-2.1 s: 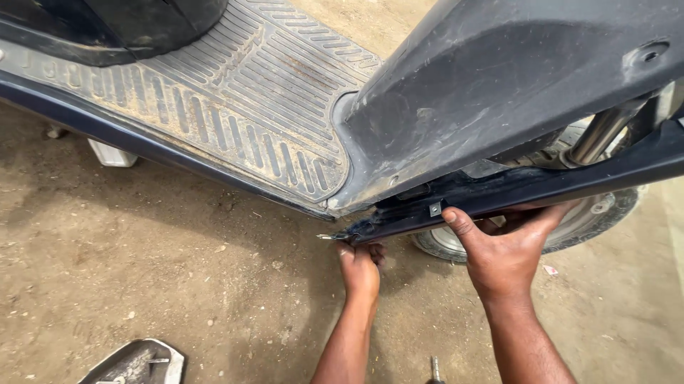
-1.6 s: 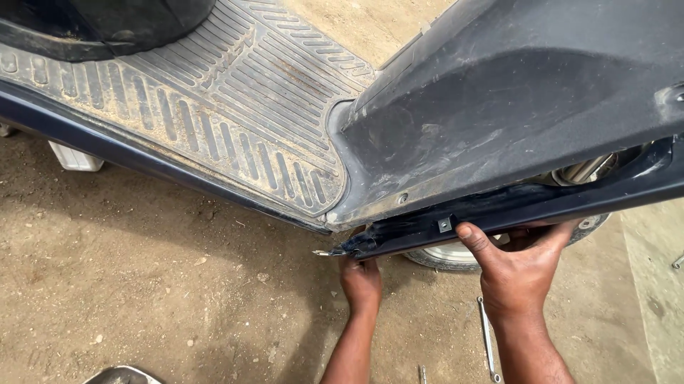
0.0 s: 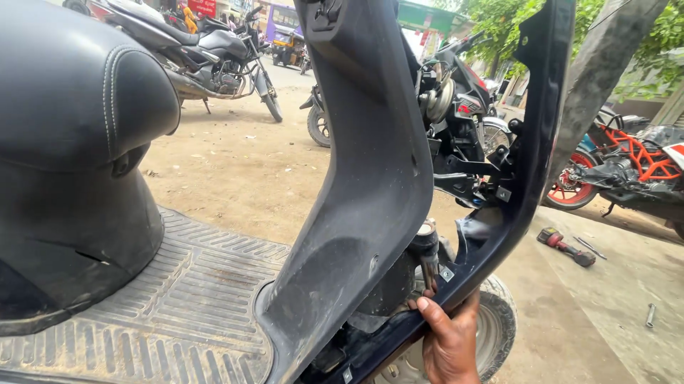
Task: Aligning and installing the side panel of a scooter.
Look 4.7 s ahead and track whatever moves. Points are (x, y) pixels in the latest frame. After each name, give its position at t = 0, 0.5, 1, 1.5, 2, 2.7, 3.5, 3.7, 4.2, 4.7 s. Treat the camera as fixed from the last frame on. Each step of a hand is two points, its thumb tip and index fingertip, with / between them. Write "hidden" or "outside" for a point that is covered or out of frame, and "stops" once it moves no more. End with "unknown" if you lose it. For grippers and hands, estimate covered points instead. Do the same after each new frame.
dark blue scooter side panel: (470, 267) (474, 260) (467, 277) (459, 311) (458, 332) (485, 329) (494, 339) (492, 339) (494, 333) (488, 336)
right hand: (423, 301)/(458, 271) (429, 297)/(452, 271) (419, 320)/(454, 284) (444, 339)/(457, 297) (511, 303)/(460, 278) (513, 292)/(470, 273) (519, 296)/(478, 279) (513, 294)/(477, 279) (522, 293)/(482, 275) (516, 297)/(478, 274)

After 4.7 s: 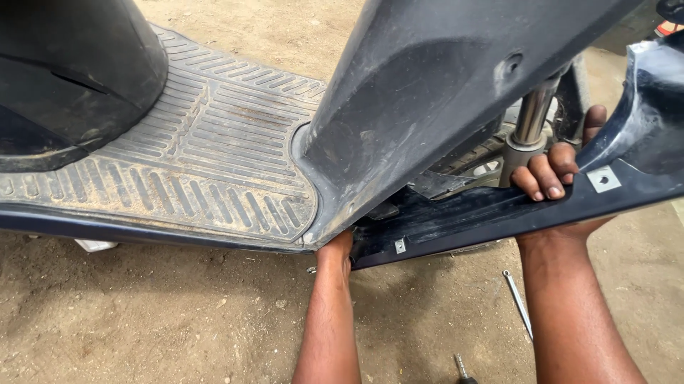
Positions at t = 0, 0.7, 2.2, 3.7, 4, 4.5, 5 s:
dark blue scooter side panel: (572, 205) (562, 201) (544, 195) (555, 192) (567, 195) (557, 197) (561, 197)
left hand: (347, 213)/(334, 201) (355, 205)/(359, 198) (361, 206)/(360, 204) (347, 222)/(354, 221) (347, 218)/(358, 221) (350, 221)/(361, 222) (348, 225)/(355, 228)
right hand: (639, 160)/(593, 128) (639, 147)/(599, 114) (654, 149)/(608, 113) (639, 153)/(593, 120) (628, 147)/(591, 119) (647, 162)/(588, 124) (640, 160)/(592, 125)

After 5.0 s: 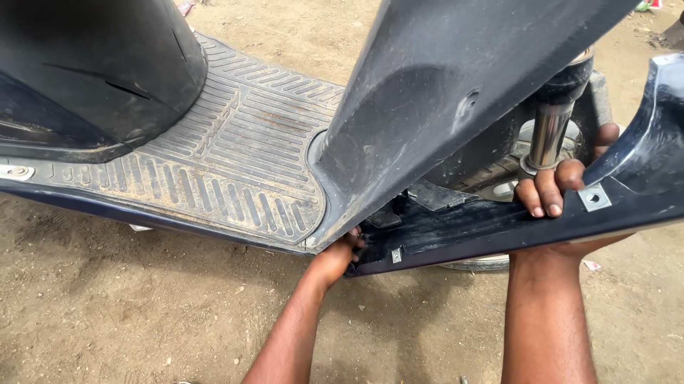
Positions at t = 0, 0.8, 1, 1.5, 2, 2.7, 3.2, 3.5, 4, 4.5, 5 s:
dark blue scooter side panel: (566, 222) (554, 207) (559, 215) (532, 214) (555, 223) (561, 206) (547, 206) (552, 204) (548, 206) (558, 205) (540, 205)
left hand: (352, 228)/(359, 232) (355, 230)/(360, 235) (351, 230)/(349, 233) (309, 263)/(321, 258) (301, 265)/(306, 261) (302, 266)/(309, 260) (325, 263)/(328, 260) (346, 246)/(353, 249) (354, 241)/(357, 247) (341, 222)/(348, 215) (343, 218)/(349, 221)
right hand: (657, 190)/(602, 148) (648, 192)/(585, 150) (625, 169)/(587, 146) (595, 164)/(580, 154) (613, 163)/(587, 147) (353, 255)/(382, 230) (354, 252)/(372, 240) (354, 255)/(370, 243) stops

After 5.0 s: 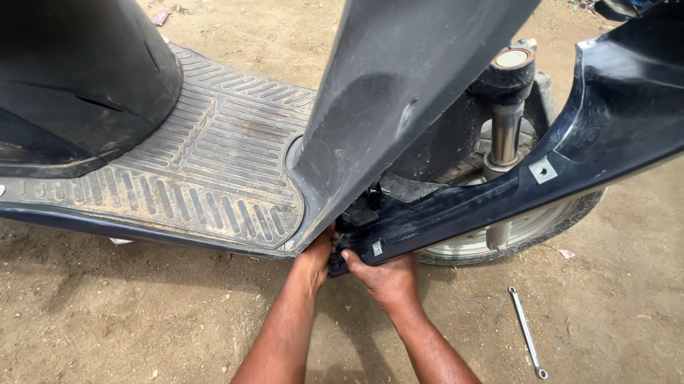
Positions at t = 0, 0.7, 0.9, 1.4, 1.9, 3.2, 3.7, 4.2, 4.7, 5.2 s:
dark blue scooter side panel: (518, 194) (505, 205) (499, 206) (498, 193) (512, 204) (513, 197) (512, 190) (515, 191) (516, 209) (533, 205)
left hand: (332, 218)/(338, 221) (341, 216)/(343, 215) (341, 217)/(343, 215) (344, 213)/(347, 214) (349, 216)/(349, 215) (335, 210)/(339, 225) (328, 223)/(339, 229) (331, 228)/(340, 234) (333, 219)/(330, 209) (342, 223)/(337, 206)
right hand: (344, 255)/(358, 239) (355, 255)/(367, 241) (360, 254)/(369, 238) (358, 250)/(372, 232) (359, 252)/(370, 234) (345, 254)/(359, 235) (344, 253)/(362, 239) (344, 256)/(360, 243) (340, 258)/(361, 246) (342, 252)/(380, 236)

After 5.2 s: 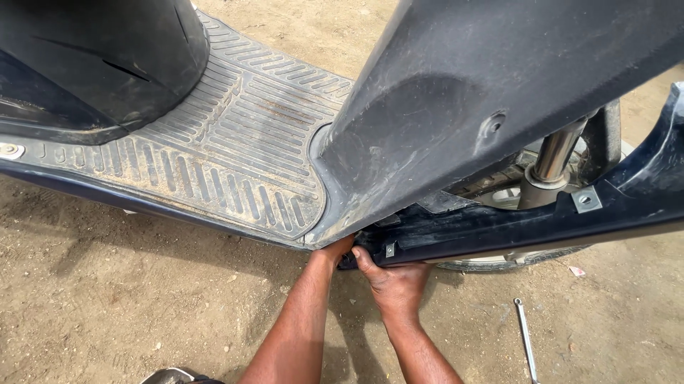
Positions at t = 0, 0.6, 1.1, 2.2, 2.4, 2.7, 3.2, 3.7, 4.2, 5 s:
dark blue scooter side panel: (554, 222) (546, 224) (540, 210) (537, 209) (538, 208) (537, 208) (547, 212) (543, 209) (527, 206) (537, 201)
left hand: (350, 218)/(346, 200) (348, 221)/(345, 206) (342, 219)/(339, 207) (347, 211)/(350, 226) (346, 209)/(352, 219) (347, 208)/(351, 217) (349, 210)/(342, 210) (351, 212)/(348, 215) (345, 208)/(352, 221) (347, 235)/(350, 233)
right hand: (353, 252)/(391, 238) (341, 275)/(370, 243) (347, 275)/(372, 246) (350, 279)/(379, 242) (349, 278)/(379, 242) (350, 279)/(379, 242) (352, 277)/(373, 247) (356, 274)/(373, 249) (356, 272)/(379, 240) (365, 280)/(382, 252)

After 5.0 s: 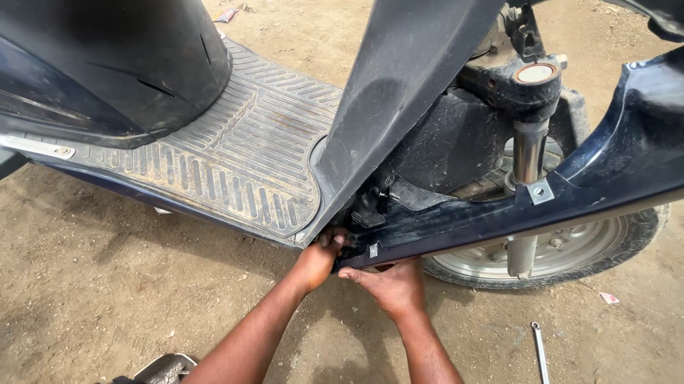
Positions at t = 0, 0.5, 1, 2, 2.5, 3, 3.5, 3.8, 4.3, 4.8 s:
dark blue scooter side panel: (524, 213) (531, 223) (516, 234) (477, 225) (505, 225) (514, 232) (538, 226) (528, 226) (529, 229) (511, 223)
left hand: (340, 236)/(345, 236) (319, 245)/(321, 245) (315, 265)/(316, 263) (303, 250)/(300, 251) (326, 252)/(340, 243) (337, 249)/(348, 240) (327, 249)/(341, 237) (324, 246)/(340, 232) (319, 241)/(335, 233) (292, 245)/(318, 221)
right hand: (341, 274)/(362, 250) (327, 275)/(353, 253) (327, 266)/(336, 285) (342, 227)/(348, 214) (332, 213)/(342, 205) (330, 202)/(342, 185) (343, 206)/(352, 183) (346, 200)/(353, 188) (347, 207)/(348, 199) (329, 203)/(333, 196)

